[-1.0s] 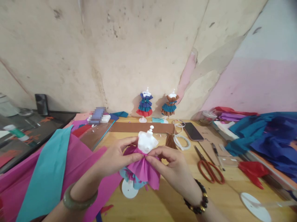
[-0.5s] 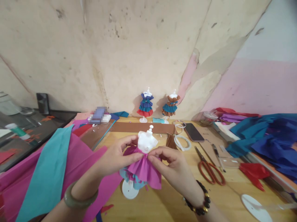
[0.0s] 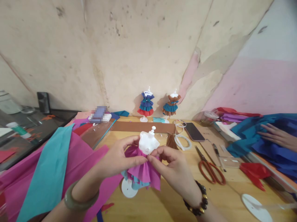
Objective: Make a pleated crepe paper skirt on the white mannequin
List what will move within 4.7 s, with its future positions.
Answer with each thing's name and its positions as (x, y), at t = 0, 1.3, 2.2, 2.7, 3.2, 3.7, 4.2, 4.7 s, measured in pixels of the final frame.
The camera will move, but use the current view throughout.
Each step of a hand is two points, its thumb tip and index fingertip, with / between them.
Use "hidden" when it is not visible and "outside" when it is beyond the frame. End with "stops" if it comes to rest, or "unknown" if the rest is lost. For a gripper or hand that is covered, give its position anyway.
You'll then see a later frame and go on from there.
white mini mannequin with pink and blue crepe paper skirt: (143, 158) (139, 161) (143, 163) (144, 164) (146, 164) (146, 168) (143, 162) (143, 163)
left hand: (149, 159)/(153, 142) (138, 157)/(141, 145) (142, 158)/(147, 141) (144, 158)/(147, 137) (147, 156)/(147, 136) (150, 162)/(150, 138) (145, 156)/(149, 137) (142, 156)/(146, 135)
right hand: (150, 156)/(150, 162) (145, 164)/(141, 168) (148, 164)/(145, 166) (150, 163)/(145, 166) (152, 160)/(152, 165) (152, 160)/(153, 167) (150, 161)/(149, 164) (149, 163)/(147, 168)

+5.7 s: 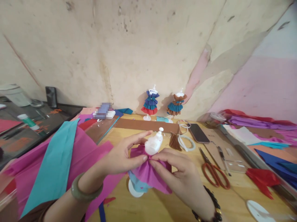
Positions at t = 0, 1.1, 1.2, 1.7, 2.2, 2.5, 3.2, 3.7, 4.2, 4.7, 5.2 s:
left hand: (148, 157)/(154, 133) (149, 150)/(150, 126) (148, 149)/(150, 126) (148, 152)/(150, 126) (149, 152)/(150, 126) (150, 152)/(151, 126) (151, 155)/(151, 127) (147, 149)/(148, 123) (148, 149)/(148, 122) (149, 150)/(148, 124) (149, 151)/(148, 125)
right hand: (152, 161)/(148, 164) (156, 157)/(154, 159) (158, 157)/(155, 160) (153, 161)/(152, 162) (155, 160)/(151, 162) (154, 158)/(154, 161) (156, 156)/(154, 161) (156, 155)/(153, 157) (154, 159)/(151, 162) stops

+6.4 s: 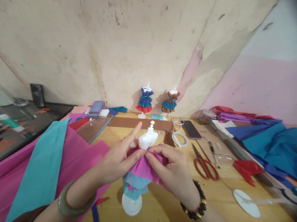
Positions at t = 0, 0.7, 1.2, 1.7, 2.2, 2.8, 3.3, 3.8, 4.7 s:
white mini mannequin with pink and blue crepe paper skirt: (142, 159) (137, 157) (134, 155) (138, 155) (139, 161) (140, 164) (139, 160) (140, 159) (141, 159)
left hand: (143, 149)/(140, 121) (142, 143)/(133, 120) (138, 140)/(131, 118) (139, 144)/(136, 120) (143, 151)/(139, 124) (142, 153)/(143, 128) (141, 151)/(141, 128) (143, 152)/(149, 135) (145, 151)/(150, 133)
right hand: (148, 154)/(146, 161) (141, 164)/(136, 159) (135, 174)/(130, 169) (147, 151)/(147, 151) (146, 153)/(145, 157) (144, 154)/(147, 158) (146, 154)/(146, 158) (147, 156)/(144, 160) (148, 154)/(146, 157)

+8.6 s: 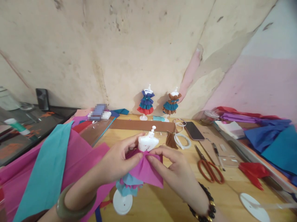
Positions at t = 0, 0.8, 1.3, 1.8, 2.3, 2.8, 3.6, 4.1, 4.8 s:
left hand: (145, 154)/(152, 135) (146, 154)/(151, 133) (146, 153)/(151, 132) (146, 153)/(149, 132) (145, 151)/(146, 131) (144, 154)/(146, 131) (145, 152)/(146, 132) (148, 155)/(148, 133) (144, 153)/(145, 125)
right hand: (150, 156)/(148, 161) (149, 157)/(146, 161) (150, 156)/(146, 161) (150, 155)/(146, 157) (149, 156)/(147, 157) (151, 155)/(148, 159) (152, 155)/(147, 159) (152, 155)/(151, 159) (153, 154)/(157, 156)

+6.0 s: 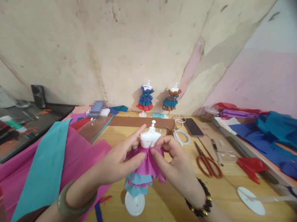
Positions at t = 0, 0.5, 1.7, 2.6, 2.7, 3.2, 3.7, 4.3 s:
white mini mannequin with pink and blue crepe paper skirt: (146, 158) (145, 153) (146, 155) (144, 154) (144, 154) (144, 157) (147, 156) (152, 152)
left hand: (144, 151)/(144, 124) (142, 148)/(141, 123) (142, 150)/(139, 121) (142, 145)/(140, 120) (143, 145)/(140, 120) (140, 148)/(147, 125) (139, 144)/(144, 124) (143, 153)/(149, 160)
right hand: (153, 150)/(155, 151) (151, 152)/(150, 154) (152, 152)/(150, 156) (150, 148)/(154, 147) (149, 148)/(153, 141) (150, 150)/(145, 142) (154, 144)/(148, 137) (158, 136)/(158, 142)

